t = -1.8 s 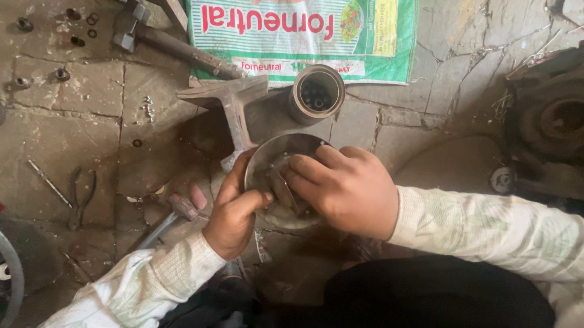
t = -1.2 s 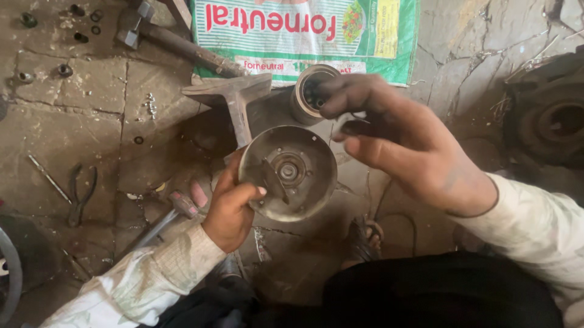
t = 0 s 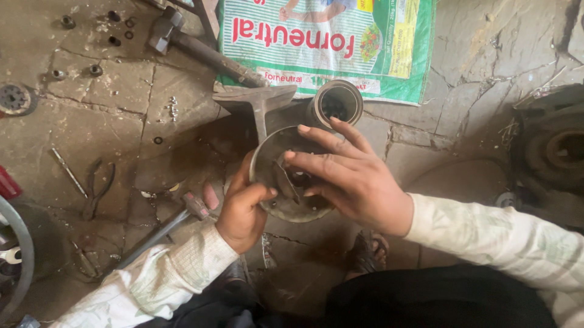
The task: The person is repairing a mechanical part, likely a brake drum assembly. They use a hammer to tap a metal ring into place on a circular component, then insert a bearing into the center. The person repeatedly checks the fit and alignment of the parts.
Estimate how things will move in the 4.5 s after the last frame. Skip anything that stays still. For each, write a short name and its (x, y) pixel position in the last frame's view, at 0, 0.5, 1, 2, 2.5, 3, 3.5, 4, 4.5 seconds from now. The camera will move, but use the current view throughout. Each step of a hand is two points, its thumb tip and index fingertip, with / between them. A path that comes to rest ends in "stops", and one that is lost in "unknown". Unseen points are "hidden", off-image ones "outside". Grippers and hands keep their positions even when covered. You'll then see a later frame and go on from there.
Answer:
round steel drum: (295, 174) (294, 175) (291, 167) (304, 171) (303, 164) (303, 168) (294, 169) (296, 164) (276, 159)
small metal hub plate: (285, 182) (284, 183) (280, 178) (301, 173) (301, 166) (299, 172) (292, 171) (294, 164) (275, 157)
thin metal ring: (312, 167) (298, 175) (291, 167) hidden hidden hidden hidden hidden hidden
left hand: (268, 193)/(273, 148) (267, 193)/(272, 146) (278, 182)/(265, 139) (309, 175)/(286, 147) (291, 163)/(284, 135) (294, 177)/(284, 142) (289, 173)/(271, 141) (292, 173)/(270, 137) (275, 166)/(250, 134)
right hand: (313, 192)/(292, 157) (309, 192)/(295, 156) (322, 169)/(334, 100) (316, 178)/(321, 123) (316, 167)/(321, 117) (316, 172)/(320, 123) (306, 175)/(312, 127) (313, 154)/(311, 122) (288, 143)/(283, 114)

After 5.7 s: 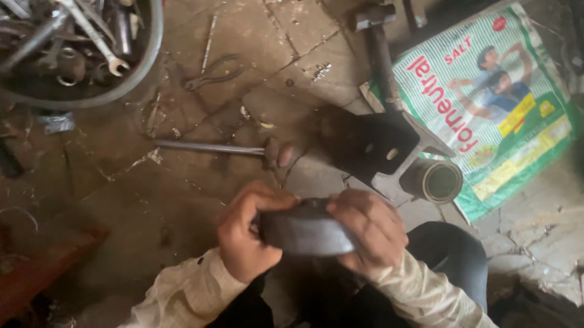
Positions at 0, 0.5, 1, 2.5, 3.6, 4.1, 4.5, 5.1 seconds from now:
round steel drum: (307, 230) (299, 228) (289, 187) (241, 202) (254, 254) (264, 261) (304, 238) (313, 230)
small metal hub plate: hidden hidden (288, 185) (240, 200) hidden hidden (299, 239) (307, 227)
left hand: (296, 219)/(285, 203) (275, 230)/(290, 208) (271, 179)/(260, 174) (228, 187)/(223, 187) (271, 209)/(271, 217) (273, 227)/(278, 220) (293, 215)/(291, 198) (303, 201)/(297, 189)
right hand: (334, 235)/(337, 203) (315, 244)/(308, 210) (304, 177)/(308, 169) (333, 59)/(328, 54) (281, 234)/(278, 222) (289, 239)/(288, 228) (320, 208)/(318, 203) (324, 208)/(319, 200)

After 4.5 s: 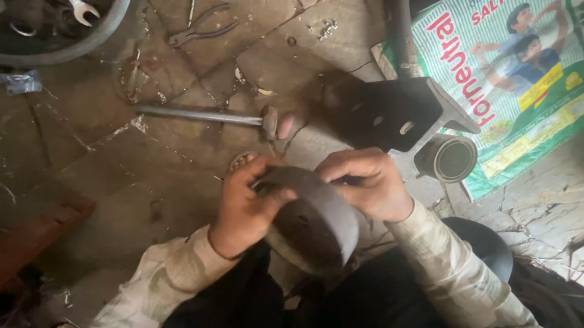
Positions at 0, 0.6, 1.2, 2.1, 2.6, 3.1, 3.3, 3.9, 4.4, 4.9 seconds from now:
round steel drum: (306, 219) (315, 209) (311, 205) (308, 202) (308, 198) (303, 195) (302, 195) (313, 197) (339, 178) (333, 165)
small metal hub plate: (300, 220) (309, 207) (307, 202) (305, 201) (306, 198) (302, 194) (302, 194) (312, 198) (340, 178) (332, 163)
left hand: (295, 194)/(292, 175) (306, 179)/(299, 165) (304, 175)/(296, 162) (305, 175)/(294, 162) (302, 172)/(293, 160) (298, 170)/(290, 160) (297, 170)/(291, 160) (316, 175)/(306, 160) (354, 160)/(349, 148) (352, 151)/(348, 136)
right hand: (324, 187)/(322, 181) (326, 186)/(322, 176) (324, 190)/(320, 177) (323, 186)/(322, 174) (326, 178)/(320, 171) (318, 178)/(310, 169) (318, 176)/(311, 171) (350, 199)/(334, 181) (359, 183)/(350, 170) (354, 172)/(344, 160)

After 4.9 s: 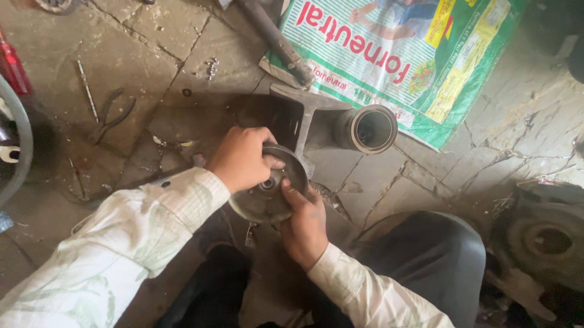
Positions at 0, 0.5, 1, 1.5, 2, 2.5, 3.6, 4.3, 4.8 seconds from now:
round steel drum: (267, 183) (275, 180) (278, 171) (289, 167) (289, 173) (290, 172) (284, 166) stops
small metal hub plate: (267, 181) (274, 178) (277, 171) (287, 166) (287, 173) (288, 172) (282, 166) stops
small hammer with steel handle: (146, 184) (146, 184) (146, 184) (146, 184) (148, 188) (191, 149) (276, 252) (357, 192) (344, 190)
left hand: (280, 162)/(272, 150) (285, 161)/(273, 144) (283, 153)/(258, 142) (296, 148)/(273, 141) (294, 152)/(273, 144) (295, 152)/(273, 137) (289, 145)/(268, 139) stops
right hand: (286, 182)/(277, 174) (292, 173)/(291, 176) (295, 166)/(292, 165) (267, 250)/(265, 217) (170, 178)/(155, 154) (200, 192)/(189, 178) (282, 265)/(269, 252) (356, 208)/(357, 179) (352, 211)/(349, 178)

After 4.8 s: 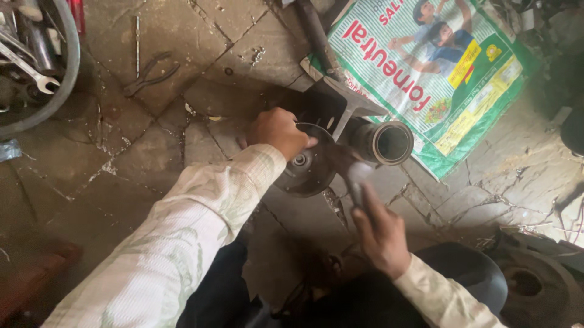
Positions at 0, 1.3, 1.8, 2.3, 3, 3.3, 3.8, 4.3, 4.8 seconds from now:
round steel drum: (301, 159) (302, 160) (303, 160) (307, 160) (307, 158) (307, 157) (305, 158) (271, 118) (211, 130)
small metal hub plate: (300, 159) (301, 160) (303, 160) (306, 160) (306, 159) (306, 158) (304, 158) (269, 116) (212, 130)
small hammer with steel handle: (357, 190) (398, 215) (449, 263) (371, 212) (394, 200) (343, 181) (350, 182) (279, 226) (280, 224)
left hand: (312, 142)/(294, 130) (314, 141)/(294, 129) (313, 139)/(295, 131) (311, 137)/(295, 134) (311, 137)/(297, 129) (309, 136)/(297, 130) (309, 136)/(295, 130) (254, 105)/(249, 78) (181, 106)/(179, 80)
right hand: (358, 211)/(363, 179) (364, 223)/(371, 193) (360, 218)/(372, 188) (353, 216)/(361, 181) (386, 227)/(382, 204) (349, 201)/(360, 169) (352, 198)/(364, 167) (295, 239)/(289, 210) (280, 195)/(271, 168)

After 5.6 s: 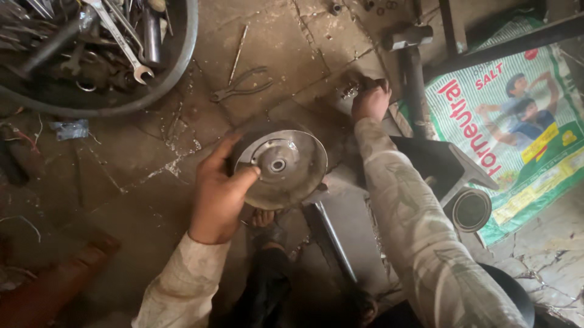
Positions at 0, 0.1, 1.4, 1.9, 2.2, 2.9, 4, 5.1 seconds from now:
round steel drum: (280, 167) (283, 165) (316, 254) (328, 255) (328, 259) (356, 250) (387, 282) (361, 257)
small metal hub plate: (277, 162) (280, 160) hidden hidden hidden hidden hidden (362, 252)
steel rail section: (433, 171) (433, 171) (433, 171) (433, 171) (433, 171) (433, 171) (396, 173) (341, 142)
left hand: (254, 169)/(252, 131) (257, 167)/(257, 129) (346, 222)/(354, 210) (360, 232)/(370, 218) (366, 236)/(377, 222) (353, 214)/(353, 200) (386, 217)/(379, 186) (356, 167)/(323, 144)
right hand: (363, 76)/(363, 62) (361, 76)/(359, 71) (372, 246)/(373, 237) (377, 238)/(390, 231) (374, 246)/(383, 235) (386, 258)/(383, 241) (411, 303)/(411, 267) (383, 259)/(377, 245)

